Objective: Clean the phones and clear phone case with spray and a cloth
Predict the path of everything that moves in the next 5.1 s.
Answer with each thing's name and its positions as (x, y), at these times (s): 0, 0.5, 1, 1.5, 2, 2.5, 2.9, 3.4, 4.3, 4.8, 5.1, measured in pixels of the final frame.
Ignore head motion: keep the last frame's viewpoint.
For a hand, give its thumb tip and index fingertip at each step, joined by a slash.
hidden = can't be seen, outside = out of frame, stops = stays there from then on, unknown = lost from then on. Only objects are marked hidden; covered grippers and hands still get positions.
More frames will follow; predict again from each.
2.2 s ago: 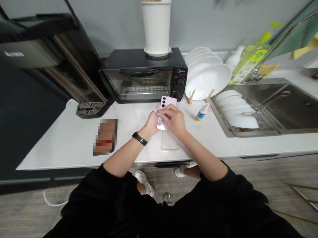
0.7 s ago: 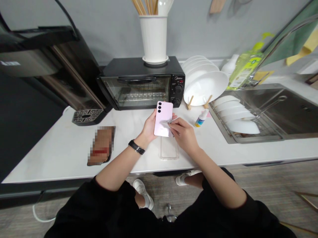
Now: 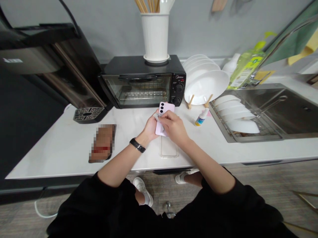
light pink smartphone: (165, 118) (166, 120) (165, 125) (163, 117) (166, 124) (163, 116) (166, 120) (165, 119) (163, 118) (165, 123) (164, 116)
light grey cleaning cloth: (158, 117) (171, 119) (163, 113) (159, 131) (169, 106) (157, 129) (172, 117) (161, 112) (173, 114) (166, 106) (157, 126)
left hand: (161, 109)/(169, 106) (162, 109)/(172, 107) (164, 112)/(170, 112) (157, 107)/(169, 106) (164, 112)/(172, 114) (156, 107)/(168, 104) (160, 109)/(171, 107) unknown
right hand: (160, 121)/(155, 124) (174, 121)/(169, 124) (164, 114)/(159, 116) (164, 134)/(158, 137) (173, 110)/(166, 110) (160, 133)/(154, 135) (176, 119)/(169, 119) (164, 116)/(158, 115) (175, 112)/(170, 113) (167, 112)/(160, 111) (159, 134)/(154, 135)

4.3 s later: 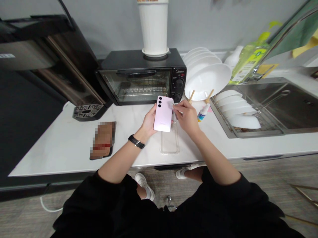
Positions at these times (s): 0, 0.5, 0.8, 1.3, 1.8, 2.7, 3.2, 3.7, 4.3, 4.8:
light grey cleaning cloth: (173, 110) (166, 102) (157, 122) (178, 103) (159, 113) (177, 103) (159, 118) (176, 114) (163, 112) (175, 114)
left hand: (157, 104)/(167, 101) (161, 107)/(170, 107) (157, 103)/(168, 100) (164, 107)/(175, 107) unknown
right hand: (175, 108)/(170, 109) (167, 108)/(160, 107) (160, 130)/(154, 132) (178, 109)/(172, 108) (162, 120)/(155, 119) (178, 109)/(172, 106) (161, 124)/(156, 123) (179, 117)/(172, 116) (166, 118)/(159, 117) (177, 118)/(171, 119)

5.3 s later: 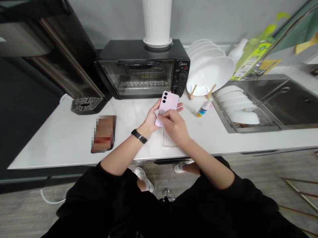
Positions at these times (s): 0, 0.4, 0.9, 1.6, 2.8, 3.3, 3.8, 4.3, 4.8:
light pink smartphone: (167, 108) (168, 112) (168, 114) (166, 113) (166, 113) (167, 113) (169, 113) (170, 113) (168, 117)
light grey cleaning cloth: (160, 114) (173, 111) (178, 103) (184, 104) (161, 121) (157, 127) (179, 103) (159, 123) (180, 105)
left hand: (163, 98)/(174, 95) (165, 100)/(176, 97) (168, 103)/(176, 104) (170, 103)/(177, 101) (172, 104)/(177, 100) (174, 103)/(178, 99) unknown
right hand: (162, 118)/(157, 118) (176, 114)/(170, 114) (181, 107)/(175, 102) (185, 105)/(183, 100) (165, 127)/(157, 126) (162, 131)/(155, 130) (182, 109)/(175, 105) (166, 127)/(161, 125) (183, 113)/(176, 107)

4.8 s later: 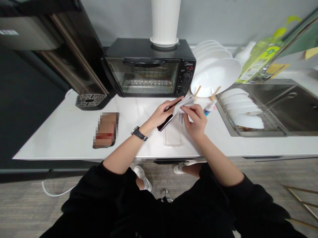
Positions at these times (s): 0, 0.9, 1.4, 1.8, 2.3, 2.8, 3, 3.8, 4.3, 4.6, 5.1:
light grey cleaning cloth: (183, 104) (182, 106) (163, 122) (184, 105) (159, 125) (185, 104) (171, 113) (183, 105) (167, 116) (183, 104) (160, 124)
left hand: (179, 108)/(184, 99) (179, 110)/(184, 103) (179, 107)/(184, 101) (179, 110)/(182, 105) (179, 107)/(182, 100) (180, 110)/(183, 106) (179, 109)/(182, 102) (178, 111)/(182, 105) (178, 109)/(182, 103) (178, 111)/(182, 106) (178, 106)/(181, 100)
right hand: (186, 113)/(179, 106) (185, 114)/(179, 108) (168, 129)/(161, 127) (188, 112)/(182, 105) (165, 131)/(159, 130) (187, 111)/(182, 105) (175, 120)/(169, 116) (183, 112)/(178, 107) (172, 123)/(165, 120) (184, 110)/(179, 105) (165, 131)/(158, 129)

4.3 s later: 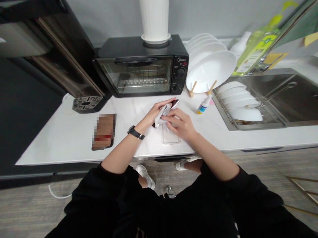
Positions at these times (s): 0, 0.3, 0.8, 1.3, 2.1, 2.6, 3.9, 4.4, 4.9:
light grey cleaning cloth: (162, 114) (178, 101) (156, 122) (178, 101) (176, 101) (157, 121) (174, 103) (160, 116) (179, 99)
right hand: (168, 121)/(161, 118) (180, 107)/(175, 102) (162, 129)/(154, 128) (180, 107)/(175, 103) (178, 108)/(173, 103) (163, 128)/(156, 127) (175, 111)/(170, 107) (166, 122)/(160, 120) (180, 107)/(175, 102)

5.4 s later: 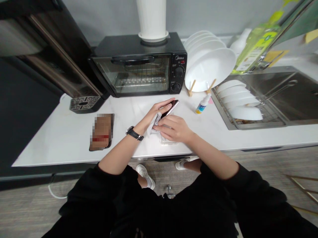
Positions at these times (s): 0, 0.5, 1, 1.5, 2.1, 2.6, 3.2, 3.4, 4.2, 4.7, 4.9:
light pink smartphone: (167, 112) (163, 115) (168, 112) (162, 116) (161, 118) (172, 99) (167, 108) (168, 111) stops
light grey cleaning cloth: (154, 123) (177, 99) (155, 123) (173, 102) (172, 105) (182, 110) (179, 105) (175, 106) (181, 107) (167, 112) (179, 109)
left hand: (174, 104)/(177, 99) (173, 107)/(176, 101) (174, 104)/(177, 97) (174, 108)/(177, 101) (173, 112)/(174, 110) (152, 95)/(173, 105) (170, 109)/(177, 103) (169, 113)/(175, 109) (169, 113)/(178, 106) (170, 116)/(172, 113) (168, 114)/(174, 111)
right hand: (160, 129)/(154, 129) (180, 106)/(174, 101) (160, 130)/(154, 129) (175, 112)/(168, 107) (174, 111)/(167, 109) (181, 103)/(181, 103) (184, 105)/(179, 100) (179, 111)/(171, 106) (185, 106)/(181, 107) (175, 119)/(164, 115) (184, 110)/(175, 105)

